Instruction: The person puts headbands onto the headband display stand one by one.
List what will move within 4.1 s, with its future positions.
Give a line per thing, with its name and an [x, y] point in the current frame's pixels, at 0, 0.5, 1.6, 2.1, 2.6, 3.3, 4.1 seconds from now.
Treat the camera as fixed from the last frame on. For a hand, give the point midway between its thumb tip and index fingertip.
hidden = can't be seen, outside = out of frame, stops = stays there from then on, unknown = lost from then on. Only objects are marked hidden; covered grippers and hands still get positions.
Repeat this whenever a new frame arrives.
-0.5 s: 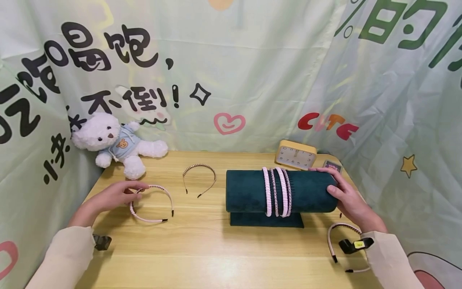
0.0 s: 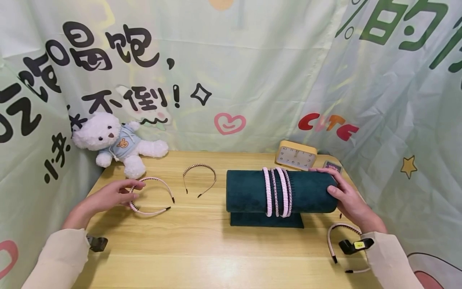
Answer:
pink toothed headband: [151, 197] [151, 194] [155, 186] [168, 182] [191, 184] [216, 187] [224, 190]
left hand: [144, 192] [141, 188] [155, 177] [170, 174] [194, 176] [221, 178] [232, 177]

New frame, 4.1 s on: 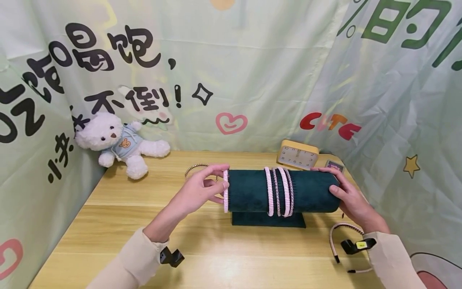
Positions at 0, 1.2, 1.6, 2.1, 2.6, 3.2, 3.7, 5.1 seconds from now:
pink toothed headband: [226, 189] [230, 190] [230, 190] [237, 191] [242, 191] [247, 191] [257, 191] [262, 191]
left hand: [233, 176] [237, 181] [237, 188] [244, 187] [247, 183] [252, 182] [261, 181] [245, 160]

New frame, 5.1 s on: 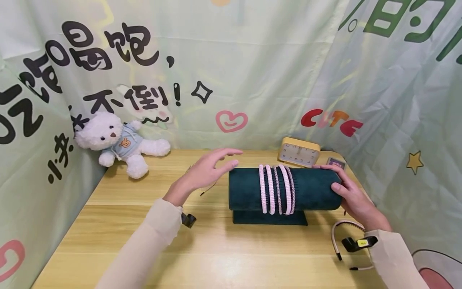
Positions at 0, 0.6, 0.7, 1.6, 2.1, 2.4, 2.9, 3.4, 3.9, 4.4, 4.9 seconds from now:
thin braided headband: [205, 185] [205, 185] [205, 185] [205, 185] [197, 180] [196, 181] [195, 182] [190, 184] [190, 188] [191, 194] [189, 197]
left hand: [246, 159] [216, 155] [212, 155] [196, 168] [193, 173] [193, 173] [194, 174] [189, 173] [187, 176] [186, 183] [184, 186]

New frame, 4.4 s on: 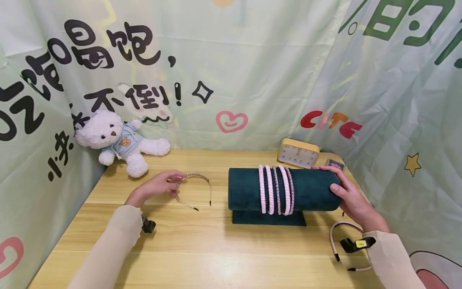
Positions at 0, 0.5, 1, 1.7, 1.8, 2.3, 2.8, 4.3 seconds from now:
thin braided headband: [193, 191] [193, 194] [191, 200] [188, 201] [188, 202] [185, 200] [186, 197] [223, 187]
left hand: [186, 182] [183, 185] [182, 191] [177, 194] [176, 195] [175, 189] [182, 183] [228, 175]

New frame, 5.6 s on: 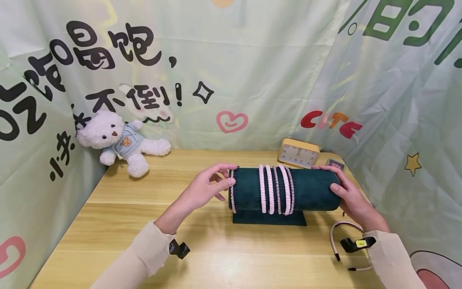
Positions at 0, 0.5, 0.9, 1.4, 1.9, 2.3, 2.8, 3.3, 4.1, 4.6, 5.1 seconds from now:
pink toothed headband: [263, 189] [263, 189] [263, 189] [263, 189] [263, 189] [263, 189] [263, 189] [263, 189] [228, 188] [214, 188] [213, 188]
thin braided headband: [232, 189] [233, 189] [242, 190] [253, 189] [254, 189] [254, 189] [254, 189] [254, 189] [219, 188] [204, 188] [204, 189]
green velvet headband stand: [284, 192] [284, 192] [284, 192] [284, 192] [284, 192] [284, 192] [284, 192] [283, 192] [249, 191] [236, 190] [237, 190]
left hand: [240, 175] [239, 179] [248, 180] [259, 181] [260, 180] [251, 176] [246, 180] [246, 181] [212, 179] [196, 179] [197, 179]
right hand: [329, 173] [329, 173] [329, 173] [329, 173] [329, 173] [329, 173] [329, 173] [329, 173] [296, 173] [282, 172] [293, 172]

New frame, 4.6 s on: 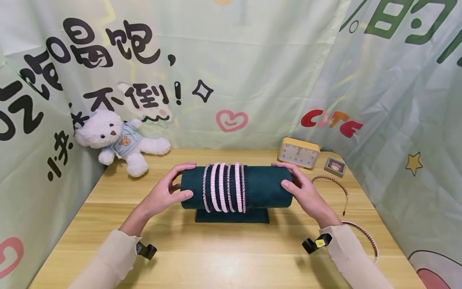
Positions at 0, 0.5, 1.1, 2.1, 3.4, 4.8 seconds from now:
pink toothed headband: [357, 241] [357, 241] [357, 241] [357, 241] [354, 244] [336, 227]
right hand: [283, 172] [293, 172] [337, 185] [360, 217] [358, 225] [351, 212]

